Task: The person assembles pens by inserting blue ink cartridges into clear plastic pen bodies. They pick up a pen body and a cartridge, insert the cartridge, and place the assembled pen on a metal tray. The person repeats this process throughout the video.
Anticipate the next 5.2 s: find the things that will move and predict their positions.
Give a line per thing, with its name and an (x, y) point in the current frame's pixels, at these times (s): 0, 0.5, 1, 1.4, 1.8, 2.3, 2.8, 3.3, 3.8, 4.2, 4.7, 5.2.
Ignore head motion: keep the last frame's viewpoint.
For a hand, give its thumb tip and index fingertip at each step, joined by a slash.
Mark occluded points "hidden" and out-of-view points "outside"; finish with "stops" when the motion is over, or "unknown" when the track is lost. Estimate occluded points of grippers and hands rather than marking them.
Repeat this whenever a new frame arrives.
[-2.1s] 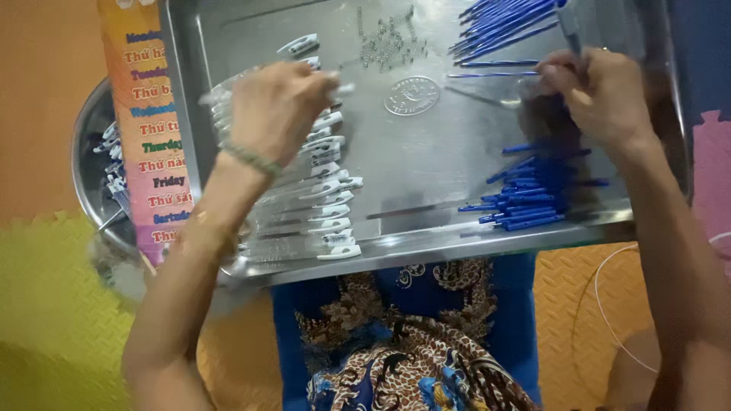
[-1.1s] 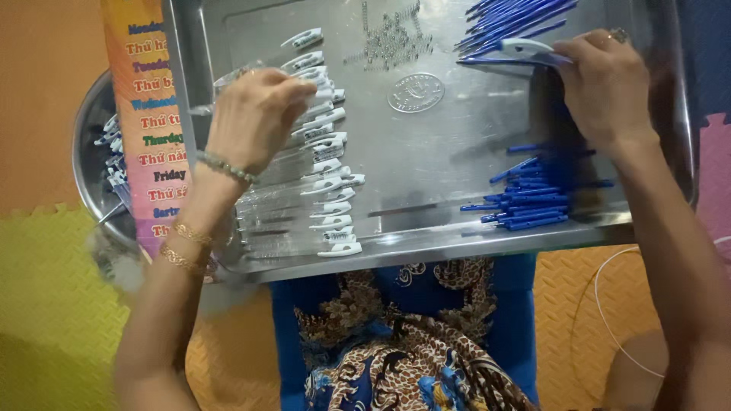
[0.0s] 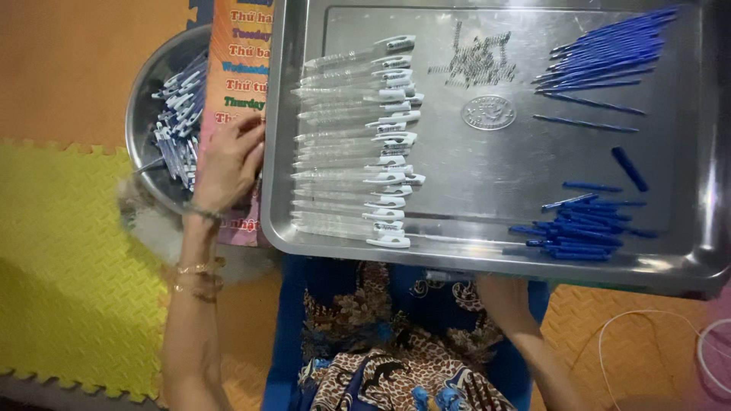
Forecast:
blue and white retractable pen: (459, 277) (460, 282) (459, 280) (458, 283) (456, 285) (461, 287) (466, 304) (499, 346) (444, 286) (509, 266) (580, 216) (558, 226)
clear pen with white clip: hidden hidden hidden hidden hidden (250, 131) (241, 125) (206, 131) (389, 213) (412, 189) (432, 217) (435, 220)
left hand: (265, 144)/(270, 126) (265, 166)/(275, 135) (268, 141)/(271, 109) (268, 202)/(269, 150) (271, 199)/(272, 154) (240, 165)/(238, 134) (244, 152)/(229, 131) (188, 132)/(176, 133) (377, 214)/(369, 186) (407, 184)/(421, 149) (428, 205)/(449, 185) (436, 221)/(450, 190)
right hand: (465, 266)/(472, 271) (476, 274)/(480, 285) (481, 281)/(474, 278) (482, 285)/(472, 275) (479, 288)/(467, 269) (488, 296)/(471, 265) (500, 303)/(465, 270) (483, 319)/(462, 294) (436, 257)/(420, 235) (450, 243)/(441, 212) (474, 214)/(479, 200) (450, 211)/(459, 203)

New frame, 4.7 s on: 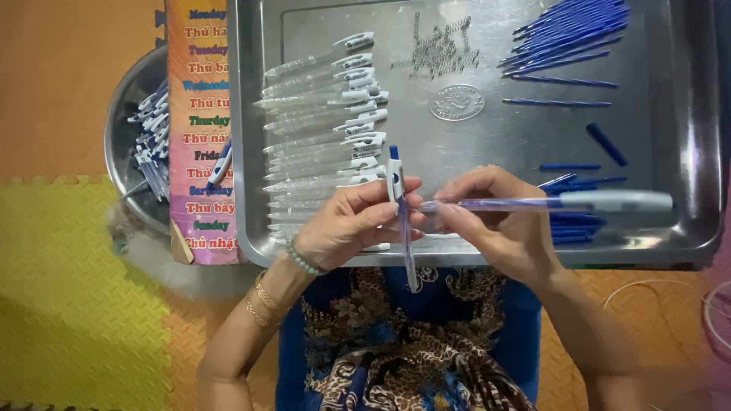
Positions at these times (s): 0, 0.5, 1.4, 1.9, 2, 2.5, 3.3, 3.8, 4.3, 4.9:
blue and white retractable pen: (546, 203) (525, 215) (512, 276) (547, 274) (597, 261) (531, 201) (587, 119) (564, 108) (556, 73) (621, 62)
clear pen with white clip: (403, 217) (408, 219) (415, 219) (415, 218) (413, 214) (428, 216) (425, 205) (430, 146) (448, 59) (387, 19)
thin blue ink refill: hidden hidden hidden hidden hidden hidden hidden hidden (529, 93) (540, 77)
blue plastic pen plunger: hidden hidden hidden hidden hidden (468, 171) (604, 134) hidden hidden hidden
left hand: (396, 205)/(418, 182) (408, 220)/(421, 187) (421, 216)/(424, 185) (423, 217)/(434, 185) (417, 211)/(432, 182) (437, 200)/(464, 187) (437, 167)/(460, 159) (458, 142)/(464, 131) (468, 89)/(442, 99) (414, 37)/(395, 61)
right hand: (441, 210)/(446, 196) (418, 210)/(426, 201) (429, 220)/(433, 217) (459, 233)/(453, 236) (499, 209)/(477, 220) (474, 168)/(457, 165) (624, 105)/(617, 97) (554, 118)/(541, 94) (505, 87)/(479, 101) (583, 76)/(574, 91)

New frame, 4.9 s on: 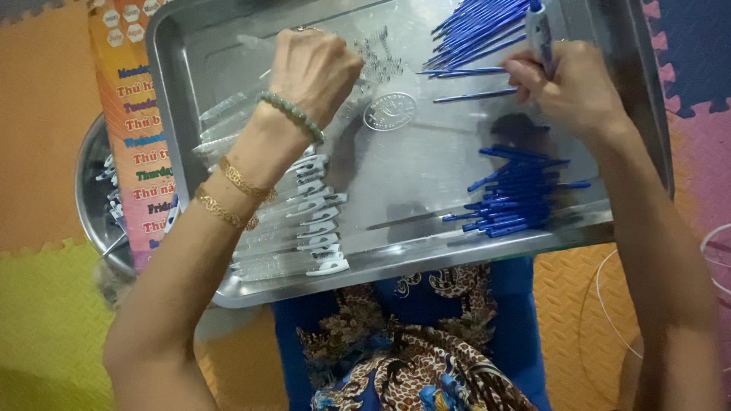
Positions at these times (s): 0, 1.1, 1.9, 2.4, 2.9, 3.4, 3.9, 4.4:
blue and white retractable pen: (540, 43) (482, 113) (487, 93) (496, 87) (499, 237) (444, 256) (447, 262) (460, 251)
clear pen with white clip: (295, 48) (245, 74) stops
clear pen with white clip: (172, 217) hidden (167, 204) (57, 203) (296, 247) (346, 256) (351, 253) (353, 257)
left hand: (339, 54)/(323, 82) (264, 64)/(265, 60) (185, 214)/(183, 207) (48, 227)/(28, 222) (282, 209)/(310, 194) (342, 230)/(352, 203) (355, 234)/(366, 212) (361, 240)/(369, 212)
right hand: (508, 63)/(504, 78) (497, 100)/(476, 94) (512, 82)/(484, 64) (516, 83)/(487, 56) (455, 219)/(424, 243) (364, 253)/(372, 247) (361, 249)/(373, 249) (375, 244)/(387, 246)

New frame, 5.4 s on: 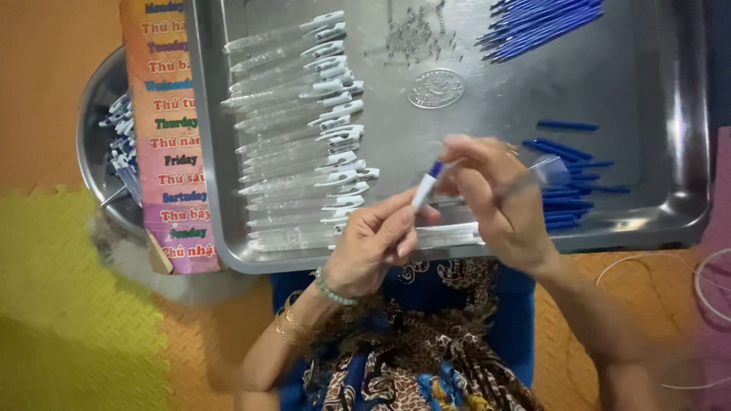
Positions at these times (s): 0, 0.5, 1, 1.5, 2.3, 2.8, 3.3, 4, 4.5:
blue and white retractable pen: (523, 182) (613, 69) (684, 63) (555, 117) (577, 6) (577, 16) (576, 17) (603, 19) (643, 27)
clear pen with white clip: (409, 217) (410, 233) (415, 235) (406, 229) (353, 77) (373, 17) (421, 48) (434, 49) hidden
thin blue ink refill: hidden (468, 177) (480, 158) (472, 153) (488, 25) (497, 25) (501, 27) (522, 31) (559, 64)
blue plastic pen plunger: (436, 169) (505, 139) (579, 113) hidden hidden hidden hidden hidden hidden
left hand: (411, 210)/(423, 184) (421, 220)/(440, 199) (426, 223)/(446, 205) (416, 215)/(439, 200) (393, 67)/(391, 73) (397, 55)/(380, 59) (449, 57)/(438, 54) (465, 56)/(445, 63) (363, 11)/(360, 5)
right hand: (457, 192)/(447, 192) (546, 88)/(520, 121) (620, 72)/(601, 92) (549, 129)/(561, 128) outside/(522, 1) outside/(517, 7) (529, 2)/(508, 13) (564, 5)/(545, 24) (595, 26)/(583, 46)

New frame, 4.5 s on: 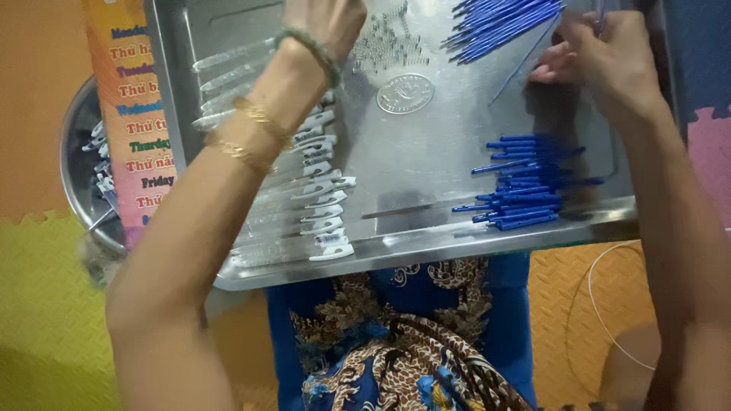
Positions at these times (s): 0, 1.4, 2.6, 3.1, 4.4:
blue and white retractable pen: (601, 18) (519, 78) (554, 201) (547, 201) hidden
clear pen with white clip: hidden (268, 27) (248, 43) stops
left hand: (328, 20)/(325, 15) (266, 28)/(278, 24) (211, 194)/(205, 153) (192, 188)/(186, 149) (185, 226)/(169, 229)
right hand: (555, 21)/(546, 40) (480, 112)/(469, 130) (499, 221)/(483, 230) (497, 220)/(479, 229) (584, 194)/(559, 188)

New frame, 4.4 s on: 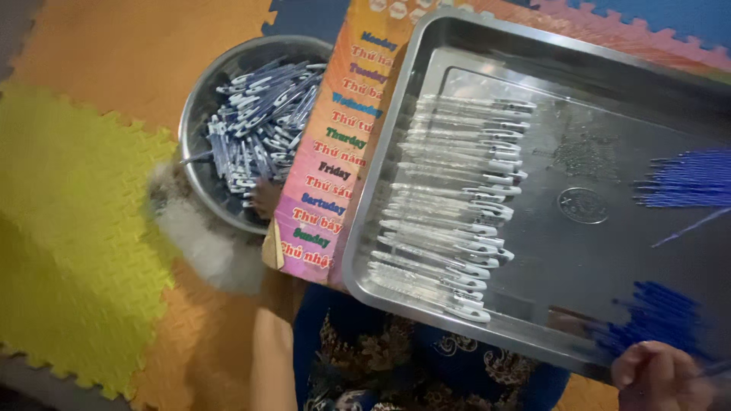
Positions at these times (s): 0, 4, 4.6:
bunch of blue and white pens: hidden (307, 151) (253, 102)
left hand: (280, 205)/(260, 199) (321, 138)/(307, 134) (287, 116)/(256, 106)

